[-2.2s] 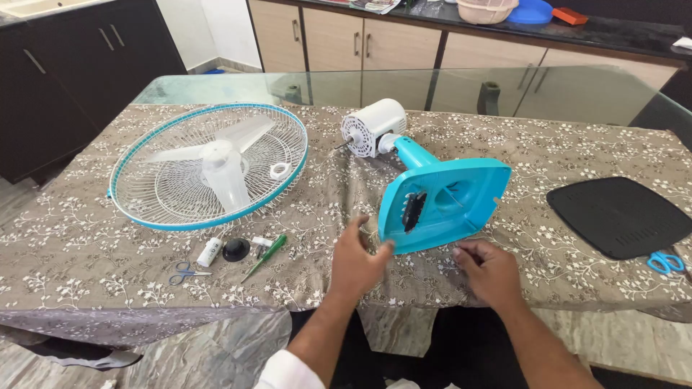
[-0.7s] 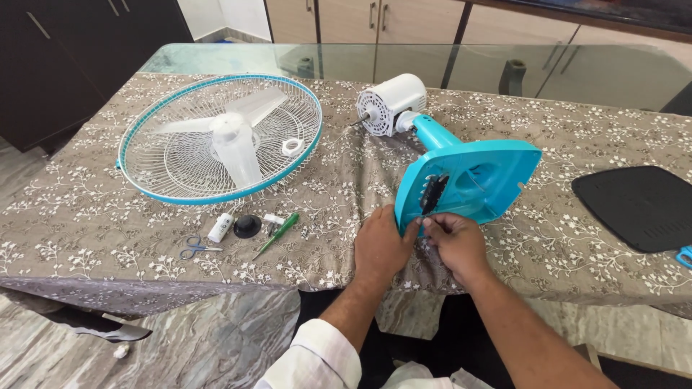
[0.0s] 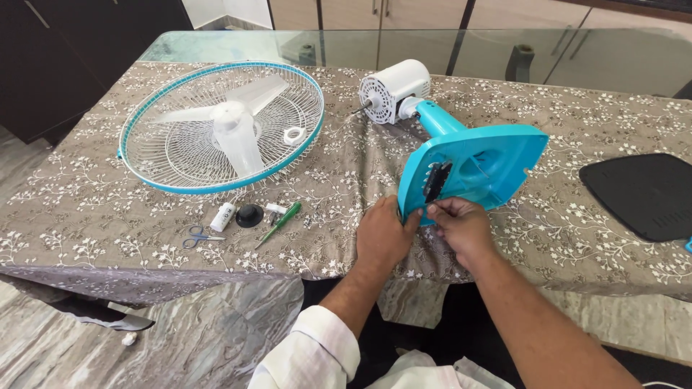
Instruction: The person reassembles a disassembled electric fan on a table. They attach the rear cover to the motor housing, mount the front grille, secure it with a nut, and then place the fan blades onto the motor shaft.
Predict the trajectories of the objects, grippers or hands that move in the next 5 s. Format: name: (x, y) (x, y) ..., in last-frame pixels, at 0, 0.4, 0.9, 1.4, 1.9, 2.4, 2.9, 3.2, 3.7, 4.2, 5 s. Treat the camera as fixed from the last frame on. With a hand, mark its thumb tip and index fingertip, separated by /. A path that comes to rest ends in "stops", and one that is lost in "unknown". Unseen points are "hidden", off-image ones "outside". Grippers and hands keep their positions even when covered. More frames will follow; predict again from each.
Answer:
green-handled screwdriver: (281, 223) (281, 223) (281, 223) (281, 223) (281, 225) (313, 215) (429, 241) (482, 230) (523, 229) (529, 221) (513, 218)
left hand: (420, 211)/(399, 209) (419, 213)/(398, 208) (420, 214)/(399, 210) (379, 212)/(372, 195) (287, 233)/(277, 230) (311, 225)/(309, 218) (414, 248)/(411, 231) (446, 262)/(438, 247) (480, 261)/(474, 227) (428, 221)/(374, 172) (430, 212)/(405, 197)
right hand: (429, 208)/(429, 211) (429, 207)/(434, 206) (428, 204)/(430, 211) (449, 204)/(433, 214) (486, 197)/(460, 209) (484, 203)/(462, 211) (426, 228)/(424, 228) (500, 221)/(491, 226) (538, 223)/(524, 228) (533, 225)/(533, 217) (510, 224)/(514, 209)

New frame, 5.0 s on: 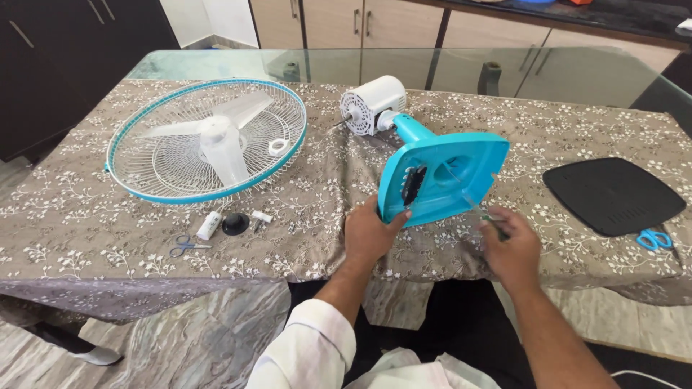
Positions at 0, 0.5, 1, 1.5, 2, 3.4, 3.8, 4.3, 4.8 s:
green-handled screwdriver: (487, 217) (433, 228) (427, 226) (426, 229) stops
right hand: (484, 223)/(488, 210) (432, 232)/(434, 221) (428, 232)/(426, 220) (427, 226)/(420, 225) (427, 224)/(422, 236) (417, 232)/(420, 231) (426, 227)/(417, 236) (427, 227)/(413, 236) (428, 228)/(421, 239)

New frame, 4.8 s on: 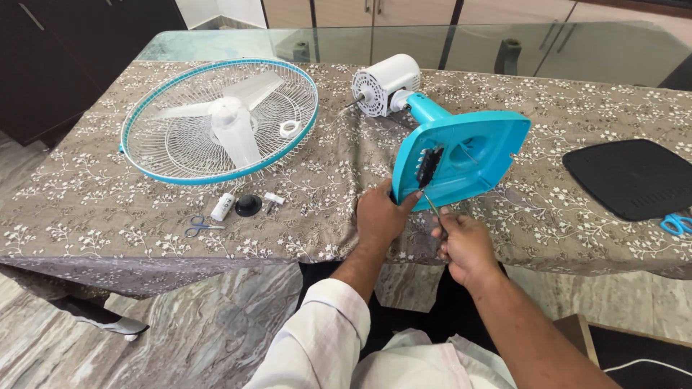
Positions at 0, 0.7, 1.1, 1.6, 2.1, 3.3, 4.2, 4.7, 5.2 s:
green-handled screwdriver: (438, 216) (437, 217) (440, 215) (436, 214) (439, 216) (462, 205) (456, 155) (504, 174) (472, 222)
right hand: (443, 212)/(436, 223) (442, 210)/(431, 220) (438, 215)/(438, 223) (435, 215)/(436, 217) (440, 215)/(440, 220) (440, 204)/(445, 217) (425, 157)/(448, 166) (474, 171)/(491, 184) (452, 233)/(464, 228)

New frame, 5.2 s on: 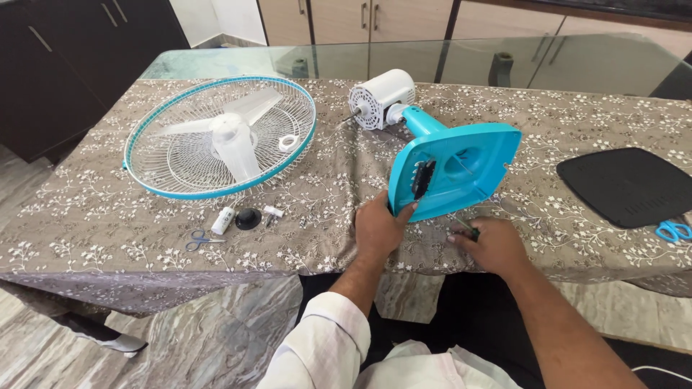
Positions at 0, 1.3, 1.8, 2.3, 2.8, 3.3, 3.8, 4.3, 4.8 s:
green-handled screwdriver: (468, 230) (463, 164) (459, 162) (458, 154) (457, 153) (465, 162) (453, 186) (452, 185) (452, 174)
right hand: (449, 241)/(460, 235) (433, 171)/(435, 163) (428, 168)/(431, 161) (428, 168)/(430, 158) (428, 168)/(430, 161) (437, 168)/(443, 159) (450, 192)/(452, 174) (448, 190)/(448, 172) (455, 179)/(451, 172)

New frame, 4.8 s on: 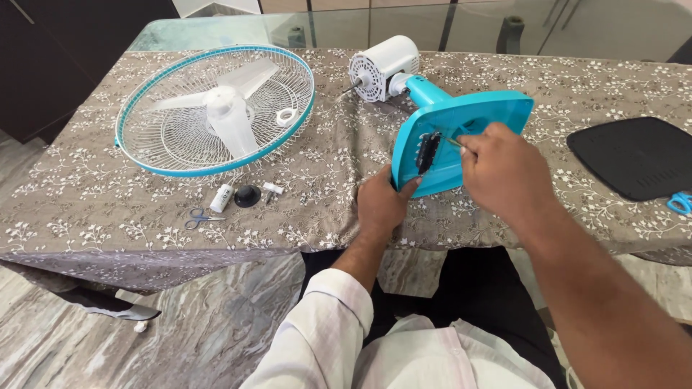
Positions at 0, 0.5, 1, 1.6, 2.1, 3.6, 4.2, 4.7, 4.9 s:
right hand: (467, 152)/(462, 145) (462, 151)/(470, 141) (455, 140)/(465, 151) (461, 142)/(466, 146) (465, 136)/(463, 144) (460, 155)/(465, 145) (456, 148)/(468, 142) (450, 153)/(455, 154) (458, 147)/(447, 156)

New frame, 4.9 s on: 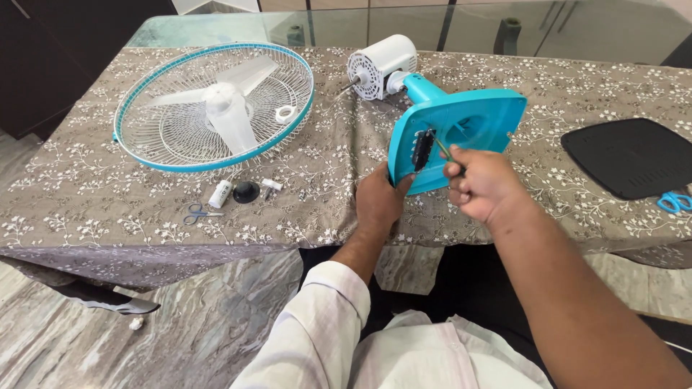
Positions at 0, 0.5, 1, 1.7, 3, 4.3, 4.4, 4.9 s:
right hand: (455, 147)/(444, 156) (446, 156)/(452, 153) (450, 146)/(439, 161) (450, 152)/(457, 145) (455, 157)/(459, 156) (452, 154)/(454, 148) (449, 153)/(452, 148) (443, 147)/(444, 153)

